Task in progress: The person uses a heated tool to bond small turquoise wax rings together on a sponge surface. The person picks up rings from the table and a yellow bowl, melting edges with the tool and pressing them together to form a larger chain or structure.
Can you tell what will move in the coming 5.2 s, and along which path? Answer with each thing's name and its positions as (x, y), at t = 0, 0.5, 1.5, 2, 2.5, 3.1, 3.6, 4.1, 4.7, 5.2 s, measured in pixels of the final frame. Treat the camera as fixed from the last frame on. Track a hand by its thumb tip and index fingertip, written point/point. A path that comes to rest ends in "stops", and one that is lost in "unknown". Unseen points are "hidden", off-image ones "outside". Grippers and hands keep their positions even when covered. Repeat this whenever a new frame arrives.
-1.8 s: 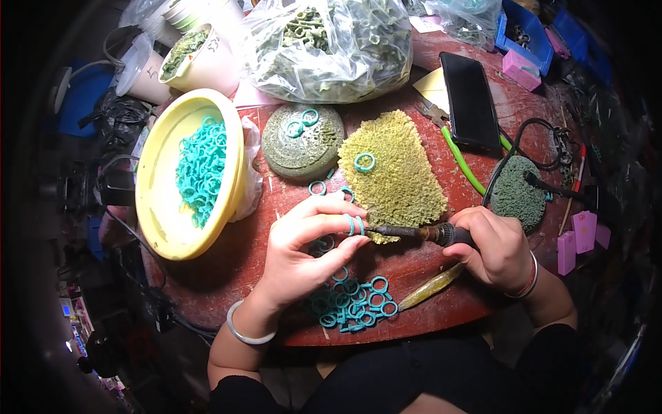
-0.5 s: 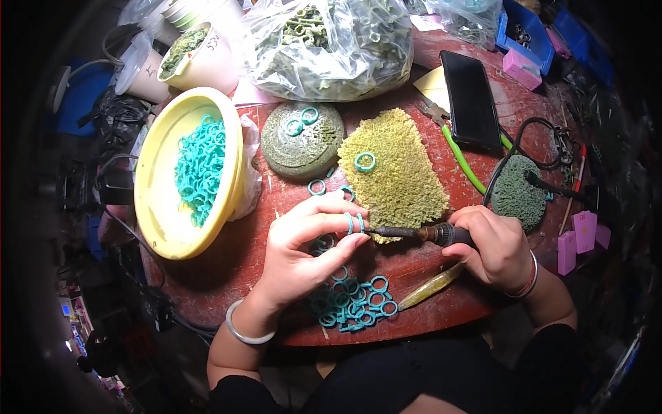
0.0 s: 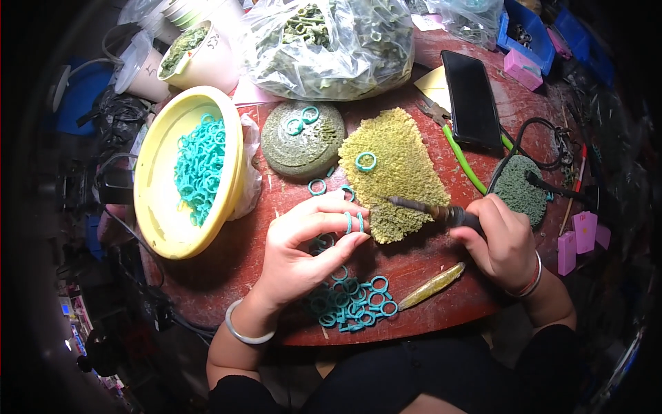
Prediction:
soldering iron: (447, 214) (436, 233) (438, 229) (435, 232) (433, 234) (445, 207) (445, 224) (446, 212) (449, 206) (436, 233)
bunch of turquoise wax rings: (355, 223) (355, 221) (354, 222) (355, 224) (355, 224) (353, 224) (354, 226) (334, 211) (343, 224) (348, 226)
left hand: (357, 240)/(360, 228) (356, 239)/(360, 227) (356, 239)/(361, 223) (353, 237)/(360, 222) (354, 238)/(361, 223) (348, 237)/(360, 224) (346, 238)/(357, 223) (338, 227)/(333, 216) (353, 244)/(358, 230) (357, 245)/(360, 230)
right hand: (445, 240)/(466, 219) (440, 252)/(459, 227) (443, 246)/(463, 226) (440, 251)/(459, 227) (439, 252)/(458, 227) (449, 231)/(471, 213) (447, 240)/(470, 223) (449, 232)/(471, 216) (453, 225)/(473, 211) (441, 253)/(460, 226)

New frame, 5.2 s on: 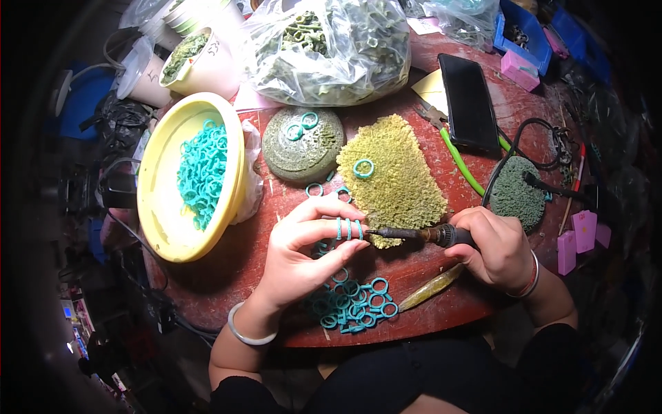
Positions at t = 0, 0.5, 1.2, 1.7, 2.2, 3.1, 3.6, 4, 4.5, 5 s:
soldering iron: (435, 235) (436, 233) (435, 236) (434, 236) (434, 237) (435, 236) (448, 217) (442, 215) (444, 225) (435, 235)
right hand: (440, 254)/(459, 228) (443, 251)/(460, 226) (441, 254)/(460, 230) (441, 253)/(459, 231) (441, 253)/(459, 231) (440, 254)/(458, 229) (448, 244)/(469, 223) (448, 233)/(469, 218) (447, 246)/(467, 225) (440, 254)/(458, 228)

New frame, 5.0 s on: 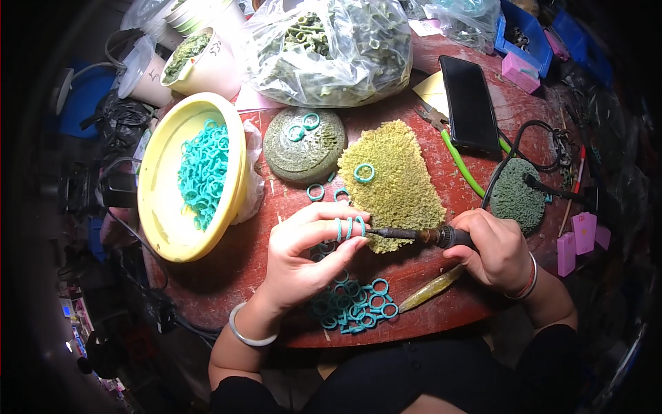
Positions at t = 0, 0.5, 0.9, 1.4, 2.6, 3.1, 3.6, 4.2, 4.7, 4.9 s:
soldering iron: (435, 236) (445, 230) (441, 215) (442, 212) (442, 215) (442, 216) (441, 220) (440, 227) (440, 216) (442, 217)
bunch of turquoise wax rings: (350, 228) (349, 227) (343, 230) (380, 281) (339, 233) stops
left hand: (358, 243)/(362, 230) (358, 243)/(362, 230) (355, 247)/(360, 235) (365, 291)/(372, 282) (355, 255)/(354, 241) (355, 247)/(354, 235) (353, 244)/(357, 232) (353, 242)/(355, 230) (354, 244)/(354, 229) (353, 240)/(355, 225)
right hand: (440, 255)/(458, 230) (447, 248)/(467, 227) (450, 233)/(470, 219) (449, 230)/(470, 216) (452, 232)/(473, 217) (450, 234)/(470, 218) (449, 239)/(469, 221) (446, 247)/(465, 225) (449, 234)/(469, 219) (450, 234)/(470, 220)

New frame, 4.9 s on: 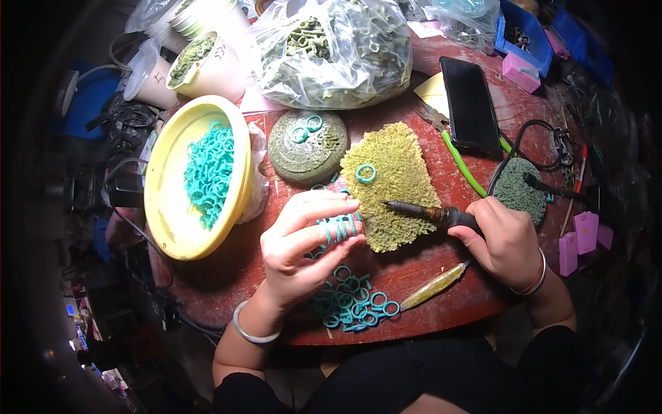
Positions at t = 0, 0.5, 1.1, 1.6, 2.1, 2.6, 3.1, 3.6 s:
soldering iron: (443, 216) (447, 228) (448, 217) (449, 218) (460, 202) (465, 196) (457, 197) (459, 196)
bunch of turquoise wax rings: (339, 228) (317, 223) hidden hidden hidden hidden hidden hidden
bunch of turquoise wax rings: hidden hidden hidden hidden hidden (373, 247) (346, 243) (363, 226)
pile of turquoise wax rings: (352, 302) (352, 302) (352, 302) (363, 283) (379, 253) (381, 259) stops
yellow sponge pad: (391, 186) (391, 186) (391, 186) (391, 186) (409, 175) (403, 173) stops
left hand: (355, 239)/(356, 224) (333, 219)/(330, 207) (182, 196)/(167, 198) (382, 298)/(354, 244) (388, 261)/(366, 234) (375, 262)/(368, 245) (357, 245)/(344, 233) (367, 243)/(371, 229)
right hand: (451, 234)/(471, 219) (450, 246)/(472, 227) (450, 237)/(471, 223) (451, 238)/(472, 221) (464, 223)/(483, 210) (471, 214)/(493, 206) (466, 214)/(486, 204) (465, 215)/(487, 203)

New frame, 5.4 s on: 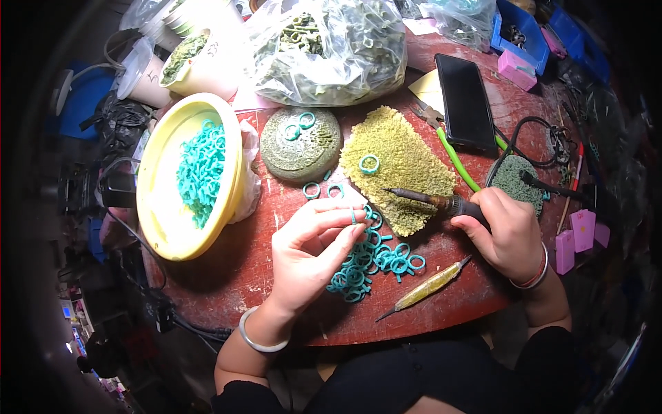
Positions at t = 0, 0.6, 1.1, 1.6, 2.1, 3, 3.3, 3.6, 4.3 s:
soldering iron: hidden (448, 205) (454, 197) (449, 204) (446, 220) (446, 204) (447, 203) (448, 203) (450, 217)
bunch of turquoise wax rings: (354, 217) (351, 229) (352, 234) (349, 221) (354, 226) (352, 229) (370, 243) (347, 236) (353, 224)
left hand: (356, 232)/(362, 215) (363, 250)/(350, 239) (365, 251)/(354, 241) (362, 239)/(365, 220) (366, 243)/(369, 226) (364, 245)/(356, 230) (368, 255)/(363, 244) (363, 250)/(360, 241) (362, 241)/(363, 224)

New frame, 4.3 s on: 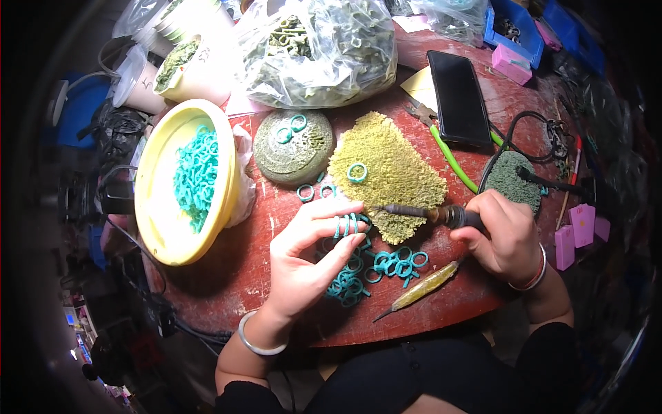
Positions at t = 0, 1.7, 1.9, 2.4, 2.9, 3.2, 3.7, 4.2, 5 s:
soldering iron: (445, 215) (440, 214) (439, 214) (447, 202) (442, 218) (434, 229) (443, 206) (442, 207) (430, 231)
bunch of turquoise wax rings: (346, 226) (343, 231) (344, 236) (338, 236) (347, 230) (348, 229) (348, 232) (335, 220) (347, 226)
left hand: (356, 242)/(357, 225) (350, 240)/(340, 230) (350, 248)/(338, 236) (351, 251)/(349, 244) (361, 247)/(359, 232) (360, 247)/(359, 235) (354, 244)/(357, 229) (349, 237)/(347, 218) (356, 243)/(357, 226)
right hand: (446, 233)/(468, 212) (443, 235)/(465, 213) (442, 235)/(464, 214) (451, 224)/(474, 209) (445, 237)/(469, 218) (438, 246)/(461, 223) (448, 227)/(472, 211) (448, 227)/(471, 211) (437, 249)/(458, 224)

